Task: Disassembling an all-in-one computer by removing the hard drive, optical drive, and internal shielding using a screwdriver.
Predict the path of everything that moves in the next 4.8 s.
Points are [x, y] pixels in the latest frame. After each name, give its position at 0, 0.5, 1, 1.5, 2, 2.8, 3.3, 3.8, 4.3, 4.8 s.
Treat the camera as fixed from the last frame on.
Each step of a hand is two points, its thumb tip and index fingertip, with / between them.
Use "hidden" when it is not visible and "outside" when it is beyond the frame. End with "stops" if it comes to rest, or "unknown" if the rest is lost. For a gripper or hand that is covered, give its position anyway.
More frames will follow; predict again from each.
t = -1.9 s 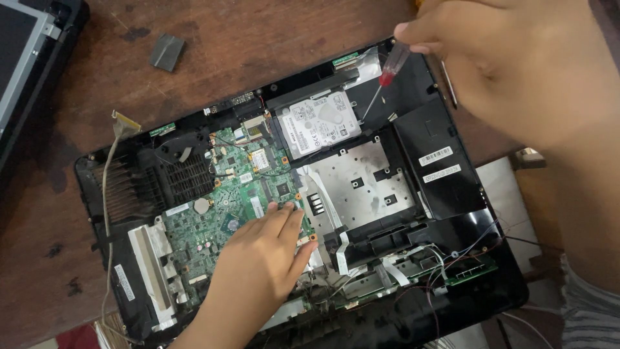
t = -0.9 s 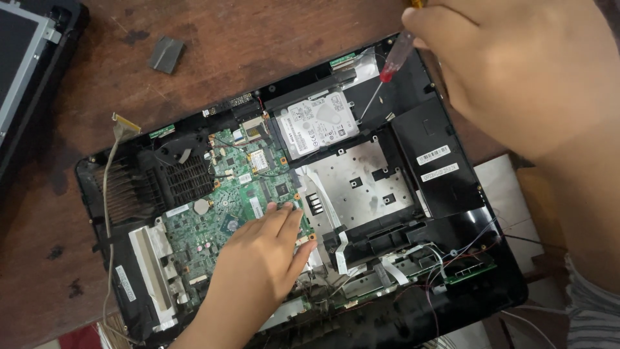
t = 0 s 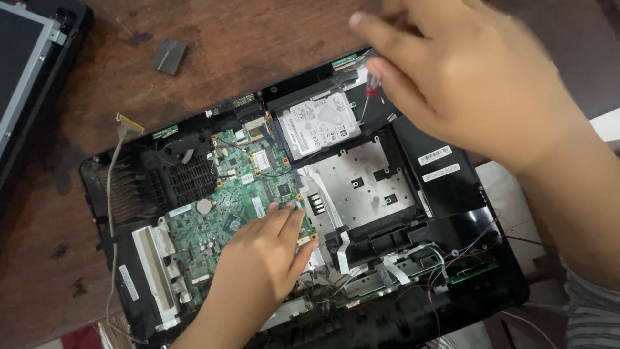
screwdriver with clear and red handle: [371, 91] [374, 83] [390, 84] [377, 81] [388, 90] [379, 77] [380, 93] [383, 76] [397, 83] [386, 83]
right hand: [377, 60]/[360, 24] [417, 31]/[384, 30] [378, 48]/[448, 44] [394, 31]/[391, 30] [378, 52]/[455, 58] [425, 47]/[391, 18] [390, 64]/[398, 29] [391, 47]/[397, 22] [378, 54]/[446, 57] [414, 55]/[407, 58]

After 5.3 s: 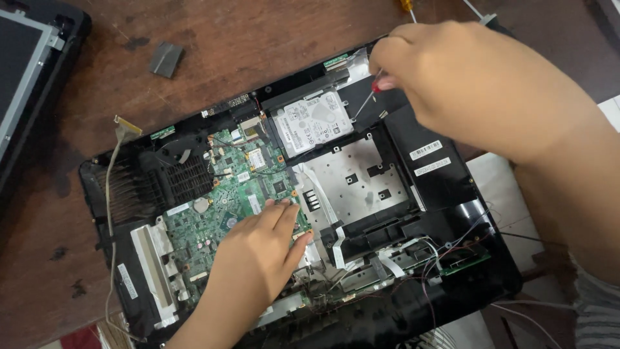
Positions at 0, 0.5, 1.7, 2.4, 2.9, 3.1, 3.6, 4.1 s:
screwdriver with clear and red handle: [376, 87] [385, 78] [379, 79] [371, 67] [373, 68] [374, 68] [357, 63] [361, 54]
right hand: [414, 75]/[395, 80] [385, 69]/[420, 57] [370, 57]/[416, 56] [404, 50]/[382, 54] [408, 47]/[384, 54] [402, 46]/[385, 54] [389, 48]/[369, 56] [362, 39]/[376, 45]

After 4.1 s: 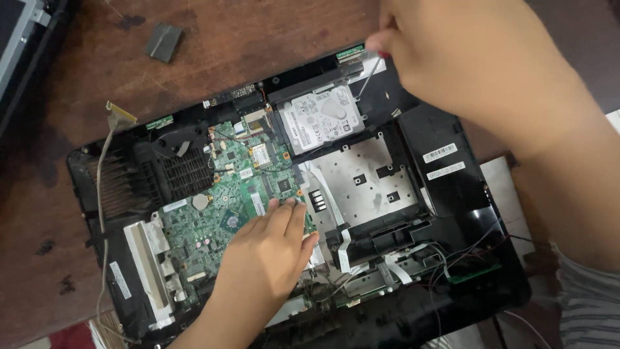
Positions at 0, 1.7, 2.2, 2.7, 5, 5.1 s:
screwdriver with clear and red handle: [383, 54] [422, 241] [427, 298] [432, 347] hidden [305, 124]
left hand: [315, 238]/[301, 209] [318, 234]/[306, 206] [317, 233]/[302, 205] [311, 246]/[302, 209] outside outside
right hand: [385, 38]/[399, 45] [409, 263]/[450, 280] unknown

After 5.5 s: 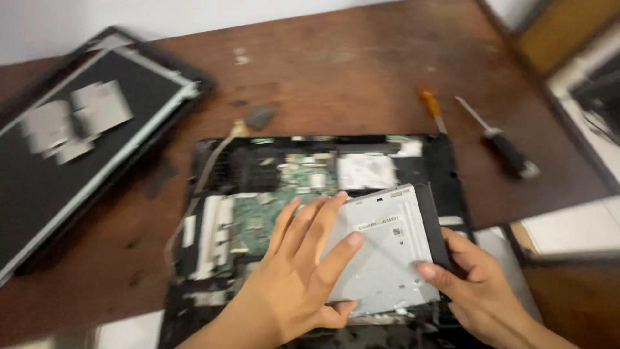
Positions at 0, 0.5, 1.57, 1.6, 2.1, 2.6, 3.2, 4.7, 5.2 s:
screwdriver with clear and red handle: [458, 181] [589, 186] hidden hidden hidden hidden [464, 184] [486, 200] [483, 216]
silver slim optical drive: [383, 252] [580, 231] [479, 239] [479, 240] [482, 233] [420, 229] [424, 226] [423, 226] [369, 242]
left hand: [352, 299]/[357, 235] outside/[432, 347] [425, 340]/[431, 330] [424, 340]/[430, 331] [424, 343]/[430, 330] [424, 343]/[428, 330] [423, 337]/[430, 325] [438, 340]/[442, 333] [439, 344]/[444, 339]
right hand: [422, 266]/[416, 236] [594, 273]/[610, 258] [510, 251]/[489, 239] [509, 251]/[487, 239] [507, 244]/[489, 235] [480, 237]/[457, 226] [491, 248]/[491, 222] [490, 249]/[486, 222] [484, 267]/[446, 265]

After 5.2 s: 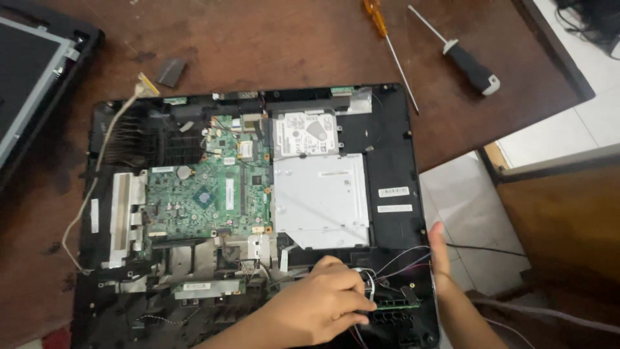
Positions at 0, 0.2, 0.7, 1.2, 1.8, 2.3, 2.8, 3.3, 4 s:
screwdriver with clear and red handle: [440, 172] [438, 180] hidden hidden hidden [473, 172] [338, 164] [88, 148] [39, 149]
open black all-in-one computer chassis: [260, 219] [260, 215] [262, 211] [264, 213] [264, 211] [259, 216] [258, 209] [270, 211] [257, 210]
left hand: [369, 317]/[378, 309] [366, 314]/[375, 303] [300, 243]/[285, 205] [288, 237]/[271, 198] [281, 236]/[256, 195] [147, 269]/[82, 244] [87, 277]/[79, 252] [112, 278]/[119, 250] [122, 281]/[106, 244]
right hand: [443, 222]/[407, 219] [466, 210]/[424, 182] [418, 213]/[393, 213] [415, 218]/[392, 209] [413, 216]/[393, 209] [488, 206]/[466, 200] [514, 168]/[491, 151] [78, 147]/[96, 132] [30, 153]/[51, 162]

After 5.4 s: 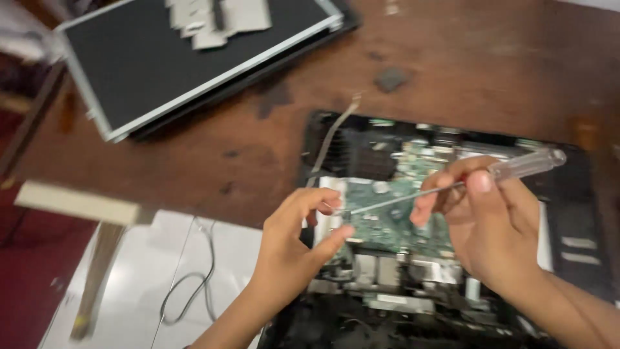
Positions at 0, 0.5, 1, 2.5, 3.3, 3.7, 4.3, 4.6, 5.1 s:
screwdriver with clear and red handle: [472, 180] outside outside [525, 195] [519, 194] [511, 194] [499, 201] [502, 208] [486, 217]
tiny screw: [345, 213] [488, 252] [503, 239] [468, 207] [462, 212] [462, 212] hidden hidden hidden
left hand: [350, 228]/[338, 199] [485, 258]/[485, 249] [495, 243]/[475, 243] [453, 206]/[457, 214] [436, 202]/[448, 209] [436, 203]/[450, 211] [459, 217]/[458, 213] [450, 206]/[459, 210] [455, 211]/[462, 210]
right hand: [477, 180]/[447, 181] outside/[603, 254] outside/[596, 248] [529, 194]/[504, 199] [521, 193]/[503, 197] [508, 193]/[497, 201] [481, 201]/[488, 208] [476, 213]/[478, 213] [497, 220]/[468, 215]

